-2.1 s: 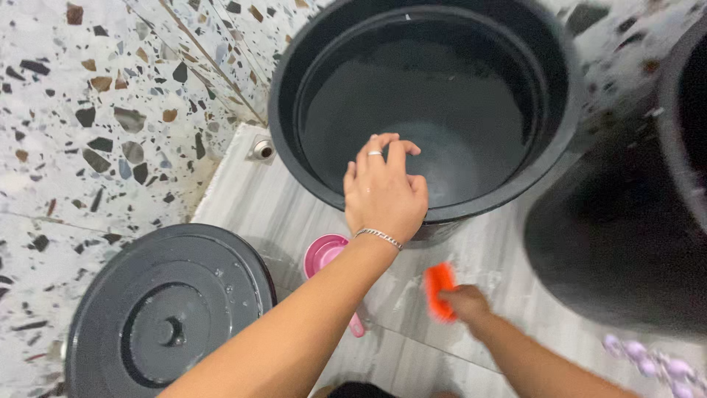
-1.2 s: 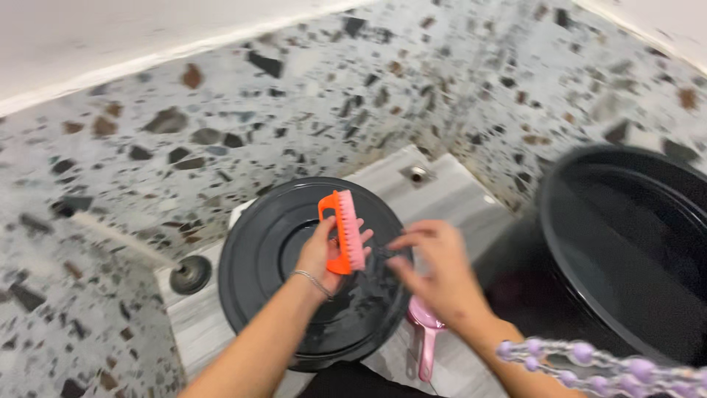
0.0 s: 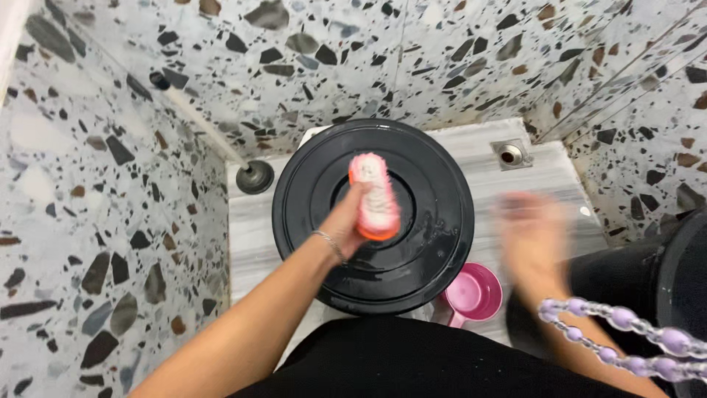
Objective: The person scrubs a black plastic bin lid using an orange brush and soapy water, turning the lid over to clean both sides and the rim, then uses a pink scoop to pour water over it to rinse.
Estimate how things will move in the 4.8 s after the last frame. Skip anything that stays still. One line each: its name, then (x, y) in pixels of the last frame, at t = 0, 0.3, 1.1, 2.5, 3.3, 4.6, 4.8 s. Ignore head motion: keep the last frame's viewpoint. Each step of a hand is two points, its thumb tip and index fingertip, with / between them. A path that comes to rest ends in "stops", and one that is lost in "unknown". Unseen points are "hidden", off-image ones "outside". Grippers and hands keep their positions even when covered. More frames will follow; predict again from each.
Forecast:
orange scrub brush: (373, 197) (382, 201) (381, 234) (402, 101) (464, 21) hidden hidden
black plastic bin lid: (373, 214) (373, 214) (361, 214) (355, 25) outside outside outside
left hand: (365, 181)/(386, 188) (366, 209)/(341, 199) (322, 261)/(307, 226) (177, 51)/(184, 57) outside (102, 83)/(108, 87) outside
right hand: (510, 226)/(511, 209) (387, 196)/(383, 196) (372, 252)/(377, 217) (375, 119)/(415, 93) (433, 42)/(464, 13) outside outside

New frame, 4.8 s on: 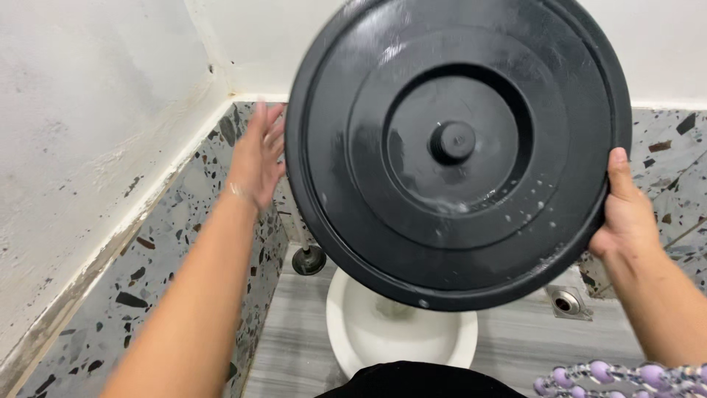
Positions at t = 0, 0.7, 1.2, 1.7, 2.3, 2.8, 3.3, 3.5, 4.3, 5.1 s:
orange scrub brush: hidden (706, 45) (479, 152) (504, 175) (429, 184) (439, 167) (444, 223) (488, 226) (485, 191) (478, 163)
black plastic bin lid: (456, 144) (446, 162) (436, 154) (425, 133) (426, 143) (435, 163) (421, 167) (413, 163) (412, 161) (445, 191)
left hand: (269, 112)/(294, 118) (294, 186)/(309, 179) (309, 186)/(321, 181) (304, 169)/(315, 161) (324, 160)/(330, 155) (351, 169)/(354, 167) (331, 175)/(335, 172) (328, 175)/(331, 168) (320, 172)/(327, 167) (352, 189)/(357, 186)
right hand: (620, 150)/(587, 154) (678, 69)/(661, 81) (472, 122)/(498, 126) (486, 149)/(499, 148) (436, 170)/(452, 168) (446, 164)/(462, 163) (428, 207)/(439, 208) (451, 211)/(467, 210) (467, 171)/(484, 174) (473, 165)/(485, 163)

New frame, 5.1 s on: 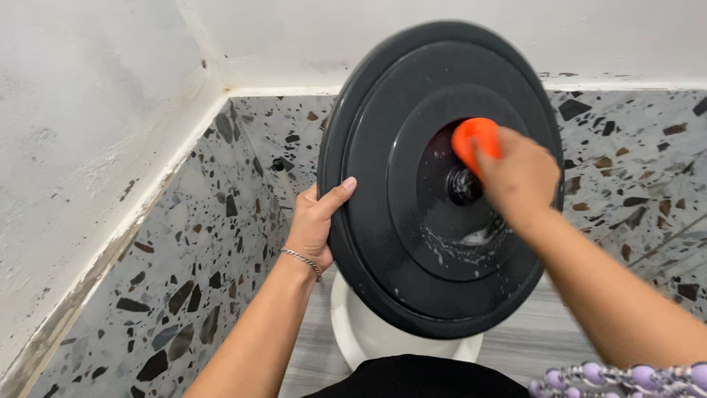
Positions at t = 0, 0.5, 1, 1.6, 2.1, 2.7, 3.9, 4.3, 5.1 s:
orange scrub brush: (478, 149) (470, 243) (485, 106) (553, 124) (482, 143) (456, 151) (434, 157) (433, 159) (446, 163)
black plastic bin lid: (444, 181) (436, 172) (459, 219) (418, 235) (404, 250) (394, 253) (394, 259) (390, 257) (390, 252)
left hand: (347, 182)/(353, 178) (345, 178)/(349, 174) (371, 202)/(374, 199) (350, 210)/(352, 209) (343, 216)/(342, 214) (387, 127)/(372, 152) (368, 139)/(357, 162) (368, 140)/(356, 166) (365, 143)/(349, 170)
right hand: (473, 152)/(486, 149) (457, 213)/(473, 210) (457, 80)/(464, 87) (547, 95)/(547, 113) (481, 150)/(483, 157) (448, 164)/(453, 158) (424, 175)/(428, 171) (423, 178)/(428, 175) (443, 169)/(447, 170)

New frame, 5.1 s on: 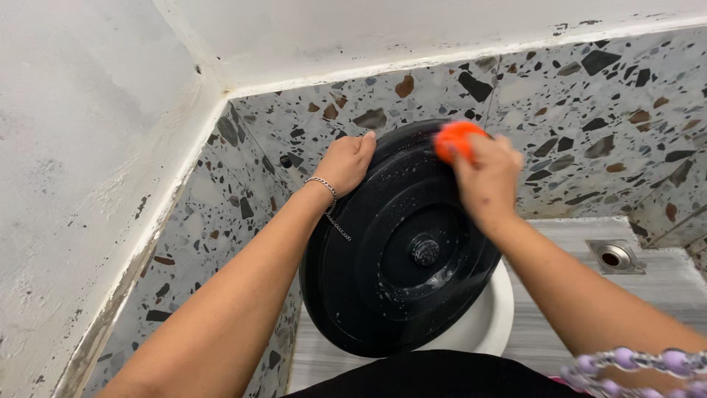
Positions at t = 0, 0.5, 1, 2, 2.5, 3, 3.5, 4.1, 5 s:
orange scrub brush: (460, 144) (512, 170) (497, 172) (422, 173) (497, 179) (522, 203) (512, 205) (475, 168) (431, 179)
black plastic bin lid: (409, 242) (418, 235) (414, 237) (412, 239) (410, 237) (403, 227) (416, 228) (404, 241) (392, 247)
left hand: (372, 133)/(359, 163) (363, 137)/(353, 164) (363, 141)/(351, 169) (358, 141)/(350, 170) (360, 159)/(348, 174) (421, 137)/(409, 120) (435, 137)/(409, 132) (363, 134)/(358, 163) (389, 169)/(370, 171)
right hand: (456, 151)/(461, 152) (501, 142)/(495, 137) (493, 131)/(492, 136) (429, 135)/(436, 140) (506, 141)/(503, 154) (530, 164)/(527, 176) (530, 174)/(530, 180) (463, 123)/(466, 127) (460, 144)/(454, 162)

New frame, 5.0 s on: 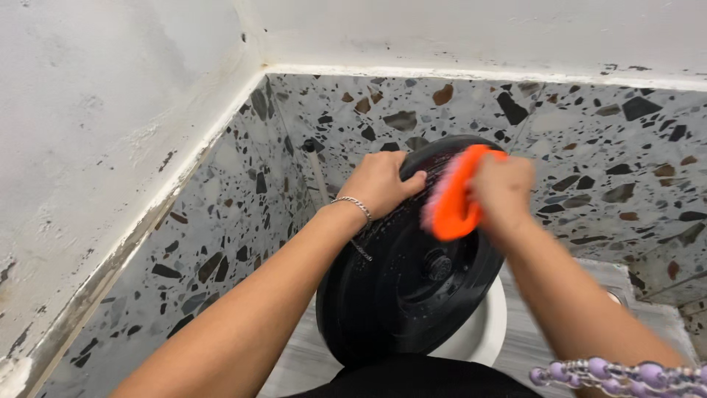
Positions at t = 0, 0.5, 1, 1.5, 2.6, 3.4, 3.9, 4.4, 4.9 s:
orange scrub brush: (458, 193) (465, 193) (517, 221) (532, 250) (506, 187) (606, 300) (575, 252) (504, 258) (526, 255)
black plastic bin lid: (414, 256) (412, 251) (417, 235) (417, 249) (424, 252) (453, 238) stops
left hand: (427, 178)/(405, 176) (426, 183)/(406, 179) (445, 166)/(437, 143) (456, 155)/(429, 144) (448, 198)/(440, 185) (445, 223)/(445, 211) (450, 230)/(436, 225) (454, 233)/(436, 229) (455, 236)/(438, 232)
right hand: (495, 164)/(486, 181) (485, 158)/(487, 175) (536, 190)/(538, 205) (549, 226)/(547, 232) (492, 169)/(508, 142) (588, 274)/(619, 251) (549, 230)/(581, 199) (501, 291)/(472, 219) (518, 283)/(503, 199)

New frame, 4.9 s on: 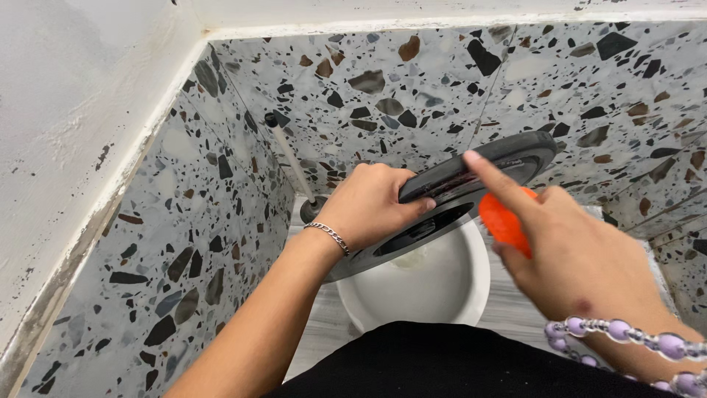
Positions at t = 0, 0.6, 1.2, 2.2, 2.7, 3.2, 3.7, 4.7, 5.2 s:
orange scrub brush: (507, 219) (446, 183) (512, 162) (535, 154) (474, 179) (511, 150) (547, 145) (494, 159) (536, 153)
black plastic bin lid: (431, 208) (411, 228) (431, 195) (441, 193) (433, 196) (432, 186) (445, 189) (427, 212) (432, 203)
left hand: (431, 205)/(413, 202) (420, 206)/(408, 202) (435, 211)/(441, 190) (437, 213)/(435, 204) (438, 209)/(438, 198) (430, 205)/(434, 193) (438, 210)/(450, 192) (437, 210)/(452, 190) (420, 227)/(442, 205)
right hand: (499, 249)/(480, 160) (432, 215)/(425, 164) (478, 157)/(486, 124) (497, 128)/(508, 104) (464, 174)/(467, 150) (480, 137)/(489, 109) (508, 112)/(523, 93) (468, 154)/(480, 123) (487, 133)/(504, 105)

